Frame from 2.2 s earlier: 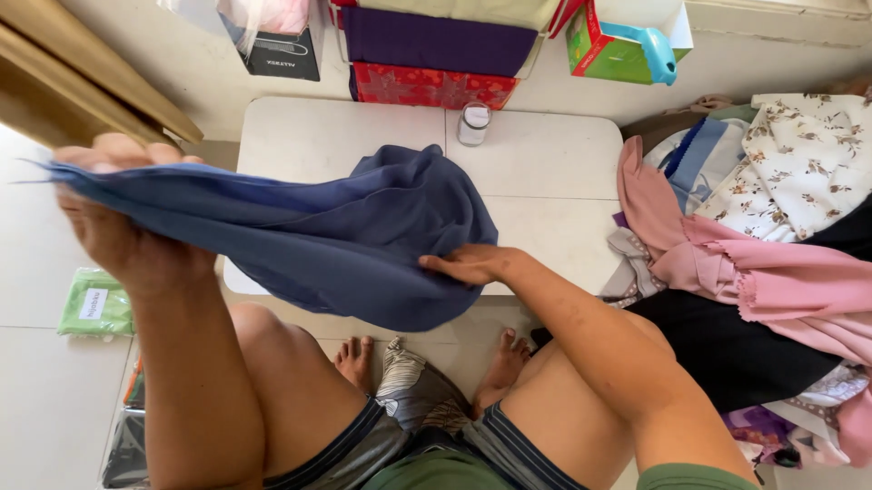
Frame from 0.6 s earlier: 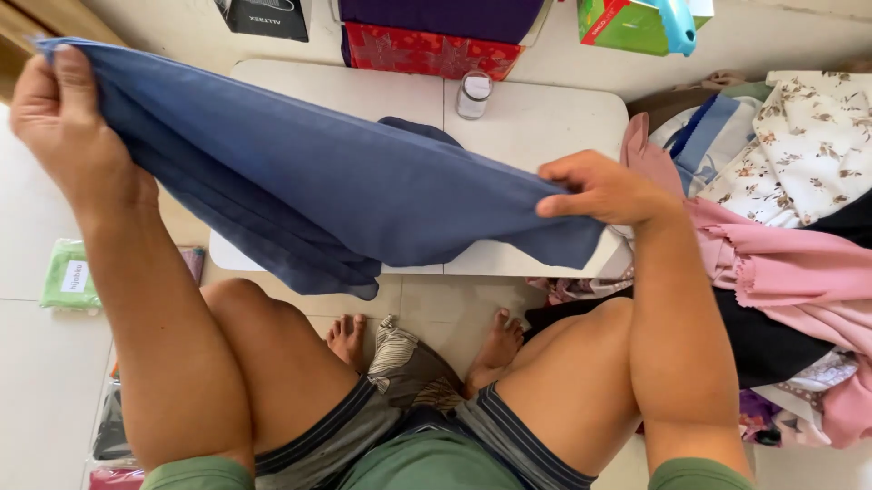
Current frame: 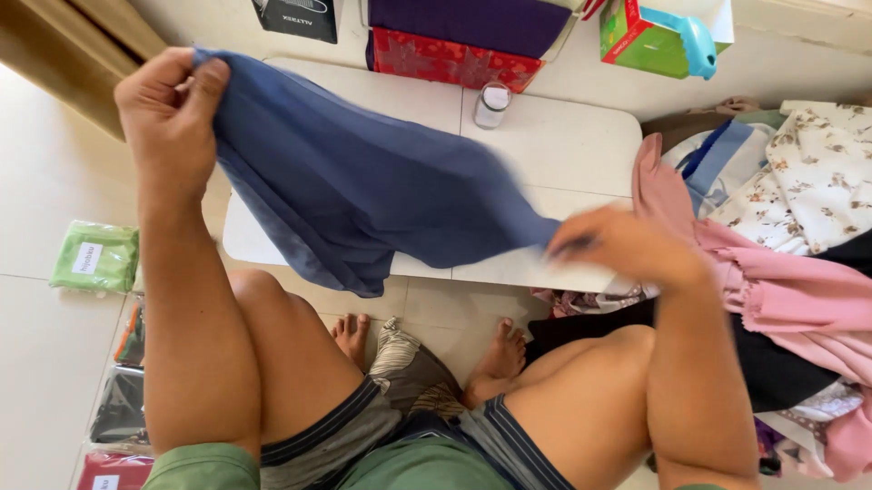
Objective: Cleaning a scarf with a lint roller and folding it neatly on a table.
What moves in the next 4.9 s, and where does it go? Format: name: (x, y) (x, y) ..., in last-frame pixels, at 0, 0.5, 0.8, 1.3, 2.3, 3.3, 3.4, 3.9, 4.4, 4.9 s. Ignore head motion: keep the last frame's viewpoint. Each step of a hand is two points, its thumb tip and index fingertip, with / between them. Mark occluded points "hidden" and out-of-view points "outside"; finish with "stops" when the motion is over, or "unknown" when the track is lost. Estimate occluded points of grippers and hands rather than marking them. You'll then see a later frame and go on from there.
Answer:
blue scarf: (375, 184) (369, 219) (394, 216) (418, 199) (405, 191) (399, 193) (414, 191) (421, 184) (446, 193) (430, 179)
left hand: (224, 61)/(229, 62) (193, 123)/(213, 114) (319, 230)/(330, 232) (340, 232)/(364, 213) (398, 181)/(406, 167) (102, 46)/(117, 58) (35, 63)/(71, 58) (114, 75)/(133, 72) (425, 153)/(425, 155) (432, 183)/(430, 184)
right hand: (571, 262)/(555, 255) (485, 416)/(481, 397) (399, 233)/(400, 202) (378, 261)/(370, 213) (382, 223)/(407, 173) (740, 89)/(736, 84) (816, 104)/(787, 104) (796, 115)/(791, 113) (519, 165)/(520, 168) (450, 182)/(449, 179)

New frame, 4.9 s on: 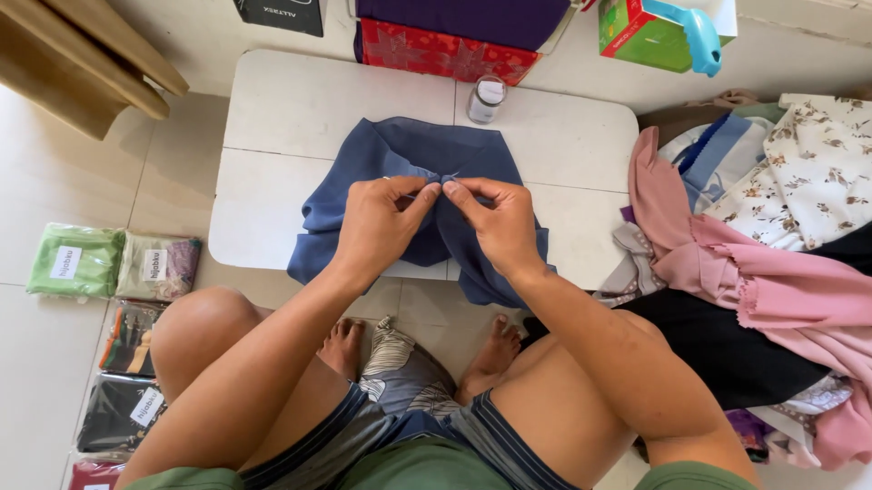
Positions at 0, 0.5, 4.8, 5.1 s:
blue scarf: (429, 184) (424, 185) (426, 156) (438, 216)
left hand: (431, 188)/(429, 189) (427, 182)/(423, 188) (96, 184)/(109, 171) (176, 251)/(188, 250)
right hand: (449, 186)/(448, 184) (509, 162)/(438, 177) (859, 294)/(838, 278) (723, 320)/(719, 306)

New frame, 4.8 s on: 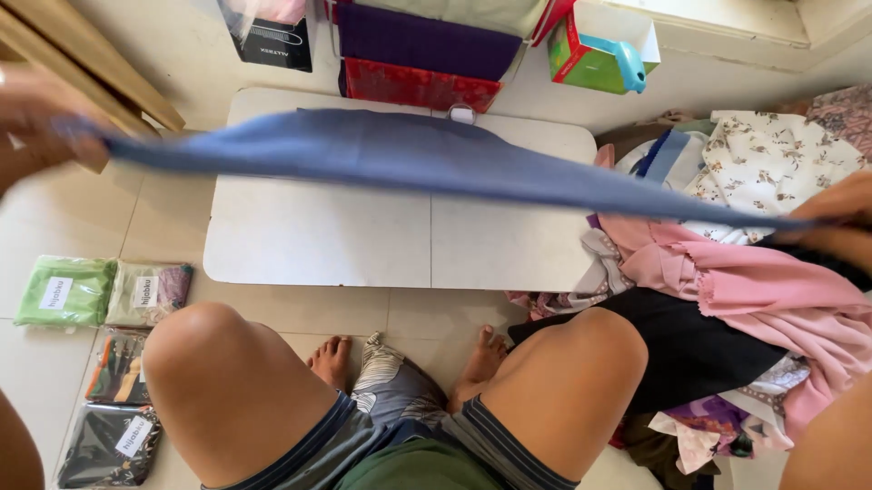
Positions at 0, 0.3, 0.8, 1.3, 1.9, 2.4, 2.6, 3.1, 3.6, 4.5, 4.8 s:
blue scarf: (409, 152) (422, 207) (413, 220) (406, 221) (405, 216) (410, 187) (412, 193) stops
lint roller with turquoise handle: (623, 56) (623, 56) (623, 56) (623, 56) (623, 56) (623, 56) (623, 56) (623, 56) (623, 56) (539, 175) (527, 198)
left hand: (111, 181)/(123, 169) (183, 241)/(193, 241) (266, 168)/(261, 168) (286, 136)/(279, 137) (292, 144)/(299, 136) (321, 181)/(324, 134) (316, 217)/(313, 156) (285, 261)/(276, 246) (252, 207)/(250, 183) (345, 221)/(343, 196) (360, 228)/(359, 204)
right hand: (785, 255)/(766, 243) (676, 287)/(672, 275) (567, 211)/(564, 203) (542, 186)/(542, 181) (534, 174)/(529, 167) (503, 190)/(503, 143) (515, 232)/(511, 167) (538, 264)/(537, 256) (568, 187)/(575, 168) (568, 187)/(572, 167) (545, 210)/(550, 197)

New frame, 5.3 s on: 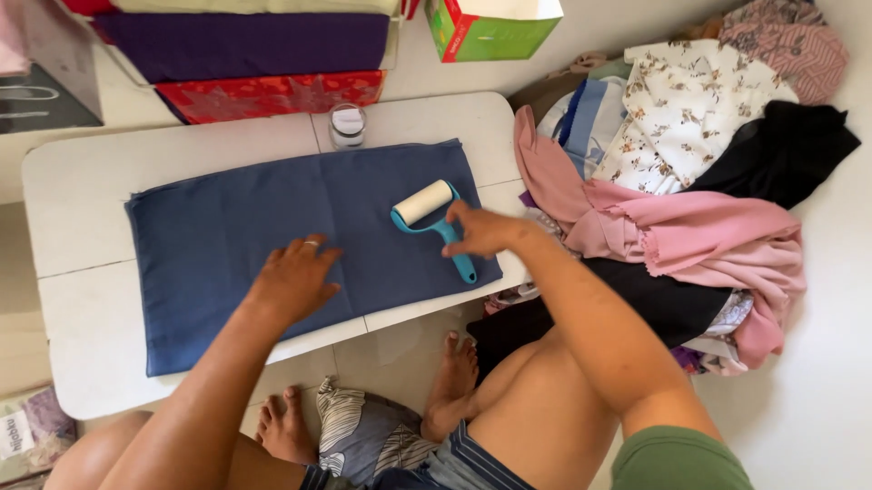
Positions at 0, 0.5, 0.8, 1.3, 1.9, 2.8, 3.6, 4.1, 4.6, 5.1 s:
blue scarf: (311, 245) (311, 245) (312, 236) (316, 236) (316, 235) (319, 247) (326, 238) (325, 240) (324, 228) (321, 244)
left hand: (333, 289)/(334, 256) (435, 269)/(434, 251) (426, 288)/(434, 274) (426, 286)/(434, 275) (427, 287)/(436, 273) (429, 288)/(438, 274) (428, 293)/(441, 274) (429, 291)/(438, 275) (396, 240)/(390, 237) (236, 230)/(198, 190)
right hand: (449, 245)/(458, 222) (453, 154)/(453, 131) (454, 147)/(455, 137) (458, 134)/(459, 132) (461, 110)/(454, 117) (453, 146)/(455, 132) (449, 127)/(443, 110) (437, 136)/(460, 148) (458, 125)/(458, 125) (444, 138)/(448, 134)

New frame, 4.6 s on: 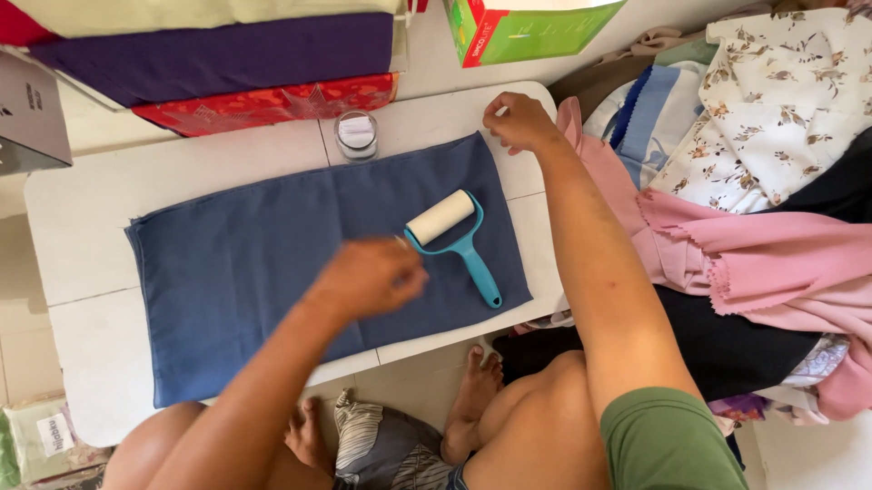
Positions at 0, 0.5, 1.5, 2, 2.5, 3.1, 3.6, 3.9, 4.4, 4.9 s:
blue scarf: (327, 259) (328, 267) (294, 264) stops
lint roller with turquoise handle: (452, 234) (452, 234) (489, 310) (444, 158) (468, 276) (400, 307) (138, 375) (214, 357) (501, 317) (464, 247)
left hand: (408, 272)/(401, 268) (237, 250)/(196, 205) (143, 384)/(143, 320) (188, 353)/(179, 305) (194, 336)/(199, 303) (127, 352)/(109, 314) (138, 343)/(133, 306) (143, 342)/(131, 295) (167, 353)/(161, 319) (194, 374)/(189, 344)
right hand: (488, 125)/(488, 123) (471, 140)/(476, 134) (507, 325)/(512, 305) (464, 194)/(459, 156) (486, 292)/(485, 269) (430, 320)/(412, 292) (158, 380)/(141, 351) (247, 367)/(223, 342) (533, 337)/(524, 306) (484, 284)/(493, 248)

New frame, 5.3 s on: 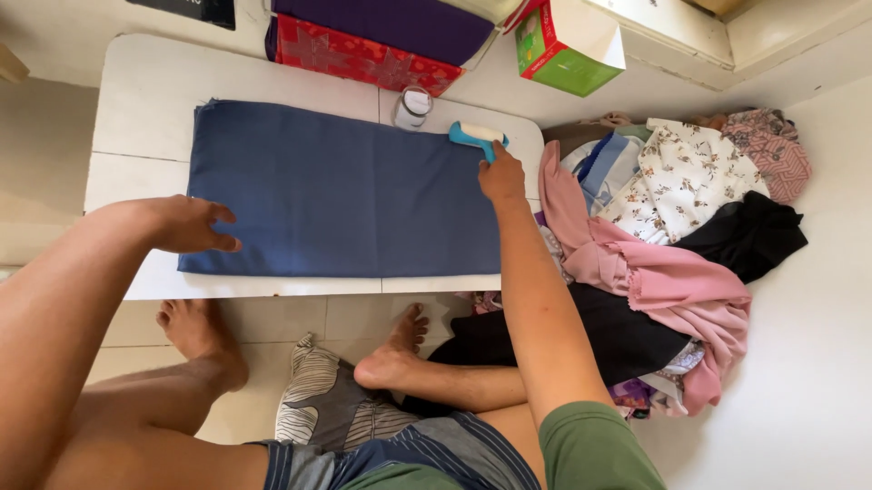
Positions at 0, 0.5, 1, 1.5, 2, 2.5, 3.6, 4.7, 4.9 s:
lint roller with turquoise handle: (480, 139) (483, 255) (481, 161) (491, 194) (458, 205) (238, 134) (329, 143) (482, 150) (488, 167)
left hand: (235, 248)/(226, 225) (253, 242)/(248, 216) (252, 236)/(251, 207) (239, 232)/(231, 209) (244, 219)/(236, 197) (238, 215)/(222, 192) (249, 238)/(233, 223) (237, 228)/(224, 209) (238, 228)/(225, 209)
right hand: (485, 165)/(496, 145) (488, 286)/(501, 260) (486, 193)/(498, 170) (500, 229)/(510, 203) (489, 221)/(472, 200) (298, 161)/(263, 128) (369, 150)/(340, 130) (498, 163)/(504, 161) (507, 177)/(509, 177)

